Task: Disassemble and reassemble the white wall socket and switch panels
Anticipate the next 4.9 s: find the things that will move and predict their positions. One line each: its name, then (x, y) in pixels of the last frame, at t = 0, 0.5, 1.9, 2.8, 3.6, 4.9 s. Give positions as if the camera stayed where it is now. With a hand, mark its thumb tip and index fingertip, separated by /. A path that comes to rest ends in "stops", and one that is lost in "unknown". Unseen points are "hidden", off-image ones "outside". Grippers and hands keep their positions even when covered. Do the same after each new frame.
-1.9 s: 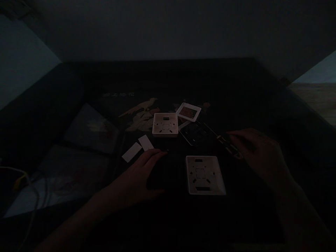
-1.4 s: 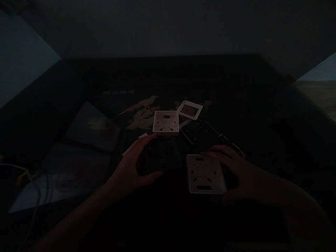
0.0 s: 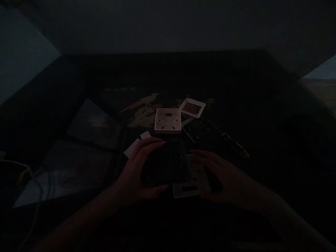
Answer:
white square back box: (192, 178) (193, 179) (198, 176) hidden hidden (187, 172)
black socket module: (166, 164) (171, 167) (176, 173) (177, 176) (182, 177) (217, 149)
left hand: (168, 182)/(163, 144) (171, 183)/(168, 145) (177, 204)/(165, 145) (181, 206)/(167, 149) (184, 204)/(178, 150) (175, 189)/(176, 150)
right hand: (201, 192)/(189, 160) (199, 193)/(188, 162) (198, 191)/(195, 168) (193, 192)/(198, 199) (193, 196)/(186, 162) (216, 163)/(221, 139)

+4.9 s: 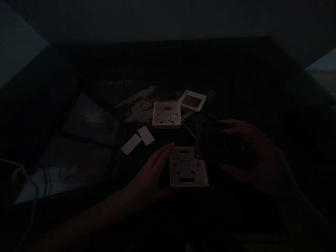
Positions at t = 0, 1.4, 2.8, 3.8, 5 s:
black socket module: (219, 143) (209, 156) (189, 168) stops
left hand: (175, 185)/(176, 145) (178, 193)/(175, 144) (178, 185)/(180, 148) (179, 185)/(181, 149) (154, 152)/(155, 150)
right hand: (218, 158)/(224, 133) (208, 171)/(209, 147) (197, 184)/(188, 159) (202, 181)/(192, 158) (209, 163)/(202, 150)

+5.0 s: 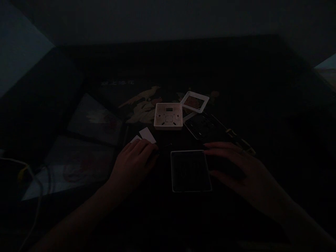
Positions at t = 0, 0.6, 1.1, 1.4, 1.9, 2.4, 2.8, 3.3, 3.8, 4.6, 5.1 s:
small metal screw: hidden (168, 149) hidden hidden hidden hidden (205, 163) (201, 168) (202, 169) (202, 169) (204, 172)
left hand: (155, 154)/(156, 151) (161, 156)/(165, 152) (202, 163)/(205, 164) (201, 165)/(205, 168) (201, 166)/(205, 168) (200, 166)/(204, 168) (190, 183)/(193, 156) (186, 191)/(185, 150) (188, 191)/(187, 151) (191, 194)/(189, 153) (190, 192)/(190, 153)
right hand: (211, 167)/(204, 154) (214, 160)/(207, 151) (218, 159)/(210, 153) (221, 160)/(213, 152) (222, 160)/(212, 154) (222, 161)/(212, 157) (212, 165)/(205, 165) (207, 167)/(201, 171) (208, 166)/(203, 170) (209, 168)/(202, 170) (217, 160)/(211, 160)

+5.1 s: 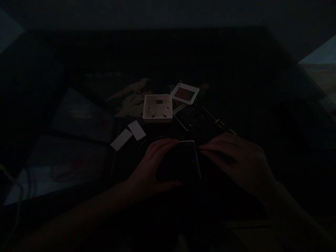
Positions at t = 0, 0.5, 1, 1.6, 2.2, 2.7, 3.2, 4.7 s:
black and yellow screwdriver: (222, 125) (222, 125) (222, 125) (222, 125) (224, 126) (249, 106) (268, 137) (242, 164)
left hand: (180, 182)/(179, 143) (181, 182)/(179, 143) (180, 182)/(179, 144) (181, 182)/(181, 144) (175, 183)/(178, 145) (172, 181)/(176, 144) (171, 179)/(175, 145) (172, 177)/(174, 144)
right hand: (204, 149)/(200, 149) (195, 155)/(194, 154) (192, 156)/(191, 154) (194, 155)/(192, 154) (224, 132)/(232, 118) (248, 115)/(255, 106) (306, 127)/(289, 118) (229, 167)/(228, 160)

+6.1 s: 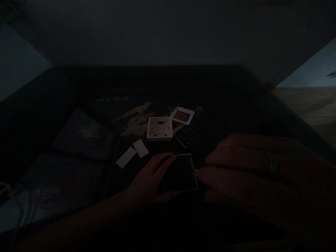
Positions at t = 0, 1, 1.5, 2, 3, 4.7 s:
black and yellow screwdriver: (202, 172) (213, 170) (202, 167) (204, 163) (204, 159) hidden
right hand: (209, 187)/(198, 180) (214, 173)/(209, 166) (242, 163)/(208, 161) (229, 159)/(207, 157) (234, 185)/(203, 159) unknown

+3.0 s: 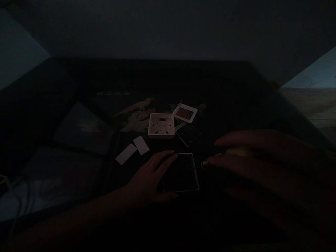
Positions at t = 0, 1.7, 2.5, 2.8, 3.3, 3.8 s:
black and yellow screwdriver: (210, 161) hidden (208, 168) (209, 161) (209, 167) hidden

